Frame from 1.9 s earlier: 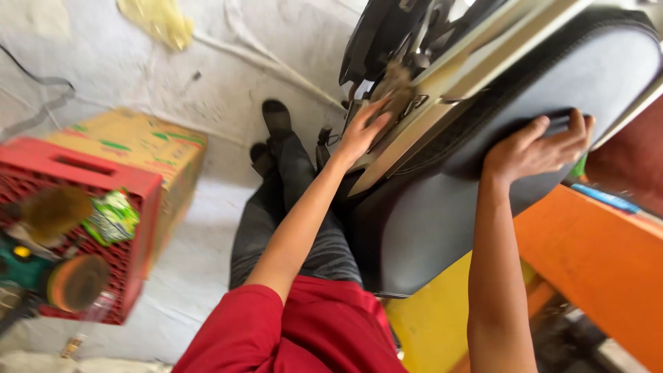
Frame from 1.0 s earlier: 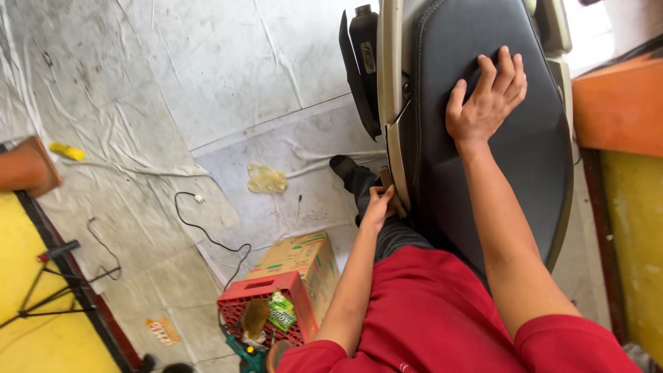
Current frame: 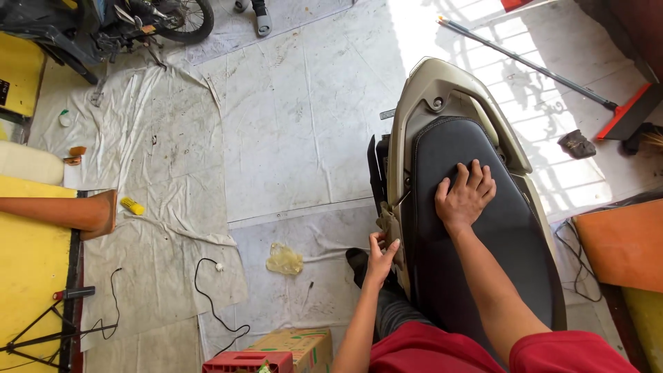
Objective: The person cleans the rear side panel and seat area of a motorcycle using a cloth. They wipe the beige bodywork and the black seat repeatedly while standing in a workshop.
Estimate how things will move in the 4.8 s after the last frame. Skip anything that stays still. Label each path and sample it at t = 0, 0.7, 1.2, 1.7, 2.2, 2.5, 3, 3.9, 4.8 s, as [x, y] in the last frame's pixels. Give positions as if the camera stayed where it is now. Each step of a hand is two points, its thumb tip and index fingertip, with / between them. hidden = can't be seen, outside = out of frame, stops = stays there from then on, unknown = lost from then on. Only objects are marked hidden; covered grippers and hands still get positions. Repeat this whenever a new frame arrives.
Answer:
brown wiping cloth: [388, 225] [394, 230] [389, 246] [395, 262] [389, 214] [395, 247] [392, 210] [394, 231] [385, 236]
left hand: [395, 241]/[385, 235] [407, 243]/[388, 235] [403, 259]/[381, 244] [407, 269]/[384, 253] [406, 235]/[389, 221] [412, 260]/[389, 242] [407, 228]/[387, 216] [407, 248]/[390, 236] [399, 251]/[383, 241]
right hand: [446, 181]/[460, 165] [444, 185]/[459, 170] [441, 182]/[455, 168] [441, 179]/[455, 164] [451, 155]/[453, 164] [436, 159]/[443, 169] [433, 160]/[438, 171] [435, 165]/[440, 176] [428, 159]/[433, 170]

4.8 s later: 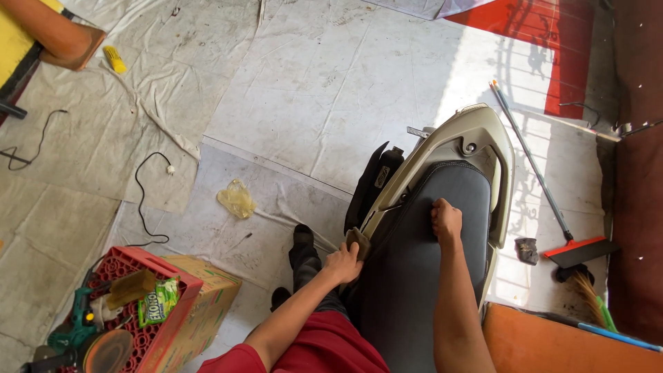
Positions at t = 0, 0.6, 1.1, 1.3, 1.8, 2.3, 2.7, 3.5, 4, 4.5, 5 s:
brown wiping cloth: [357, 242] [368, 227] [377, 210] [373, 219] [372, 222] [365, 232] [375, 206] [363, 215] [370, 195] [363, 207] [367, 203]
left hand: [361, 262]/[352, 246] [373, 247]/[364, 229] [382, 228]/[373, 213] [374, 240]/[368, 224] [371, 242]/[365, 228] [369, 250]/[361, 231] [382, 220]/[372, 203] [368, 230]/[362, 213] [374, 210]/[366, 196] [366, 224]/[360, 210] [371, 219]/[366, 202]
right hand: [437, 203]/[436, 214] [436, 200]/[435, 212] [434, 200]/[434, 212] [433, 200]/[432, 211] [436, 201]/[435, 212] [435, 200]/[434, 212] [430, 203]/[427, 214] [418, 209]/[414, 221] [418, 201]/[413, 213] [418, 198]/[414, 210] [420, 198]/[417, 209]

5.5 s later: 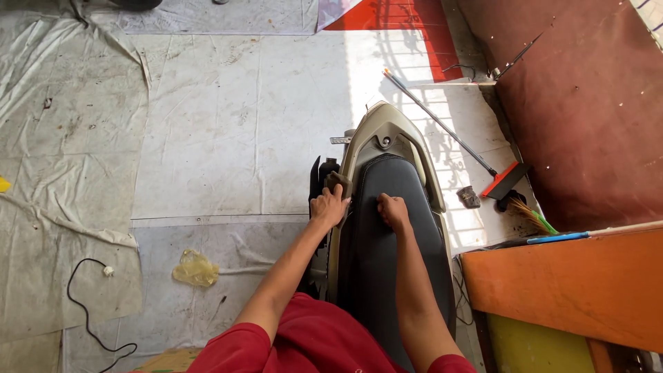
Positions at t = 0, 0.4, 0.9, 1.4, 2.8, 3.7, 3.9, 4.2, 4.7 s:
brown wiping cloth: [338, 185] [329, 223] [329, 207] [327, 218] [327, 215] [325, 200] [322, 221] [330, 173] [325, 183]
left hand: [349, 199]/[336, 189] [339, 238]/[327, 222] [342, 220]/[326, 208] [340, 230]/[323, 223] [337, 223]/[318, 212] [326, 211]/[321, 203] [323, 228]/[319, 219] [333, 184]/[327, 173] [326, 196]/[322, 180]
right hand: [380, 196]/[381, 208] [378, 198]/[379, 211] [377, 197]/[378, 210] [377, 197]/[377, 210] [374, 199]/[375, 212] [372, 204]/[373, 216] [372, 205]/[372, 218] [369, 201]/[366, 215] [369, 199]/[365, 212]

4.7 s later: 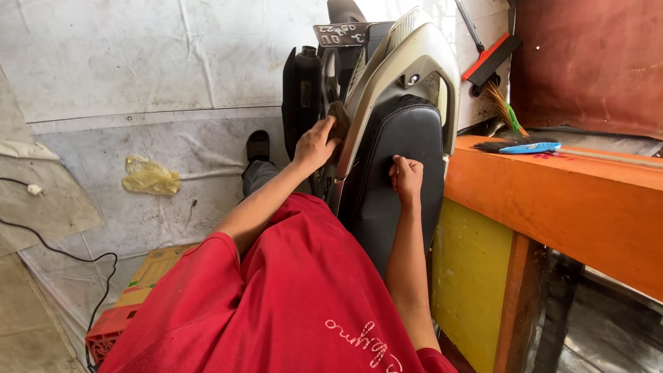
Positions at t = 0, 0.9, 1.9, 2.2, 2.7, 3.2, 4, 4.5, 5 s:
brown wiping cloth: [338, 118] [366, 57] [345, 89] [335, 107] [333, 121] [326, 153] [354, 145] [354, 155] [347, 177]
left hand: [338, 136]/[333, 115] [367, 76]/[362, 63] [347, 98]/[340, 81] [341, 102]/[334, 89] [340, 121]/[332, 106] [331, 154]/[327, 145] [360, 156]/[346, 143] [359, 165]/[348, 153] [355, 179]/[343, 165]
right hand: [396, 154]/[392, 172] [396, 153]/[393, 171] [406, 136]/[400, 155] [409, 130]/[402, 148] [415, 129]/[407, 146] [419, 126]/[410, 143] [423, 122]/[412, 138] stops

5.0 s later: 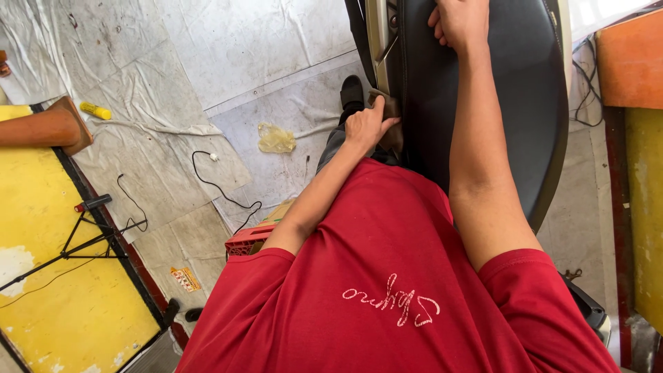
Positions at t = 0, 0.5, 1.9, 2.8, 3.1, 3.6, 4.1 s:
brown wiping cloth: [385, 116] [385, 75] [388, 87] [390, 95] [379, 58] [375, 68] [380, 81]
left hand: [397, 117]/[376, 103] [393, 89]/[377, 82] [393, 120]/[401, 91] [392, 129]/[401, 91] [384, 100]/[393, 55] [390, 98]/[380, 75] [398, 118]/[381, 95]

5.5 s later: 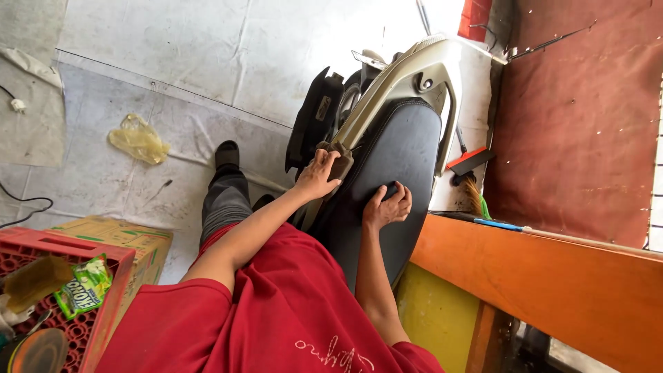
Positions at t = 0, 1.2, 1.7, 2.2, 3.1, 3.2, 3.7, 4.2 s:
brown wiping cloth: [337, 161] [320, 176] [316, 174] [320, 173] [307, 171] [309, 168] [308, 179] [310, 164]
left hand: [338, 183]/[338, 156] [328, 191]/[317, 166] [327, 191]/[316, 170] [335, 185]/[317, 170] [308, 181]/[301, 178] [307, 178]/[301, 175] [311, 191]/[303, 189] [309, 173]/[300, 168]
right hand: [383, 185]/[397, 181] [375, 162]/[389, 157] [369, 152]/[381, 143] [370, 151]/[381, 141] [368, 146]/[378, 132] [367, 145]/[378, 131] [370, 146]/[380, 133] [373, 145]/[383, 133]

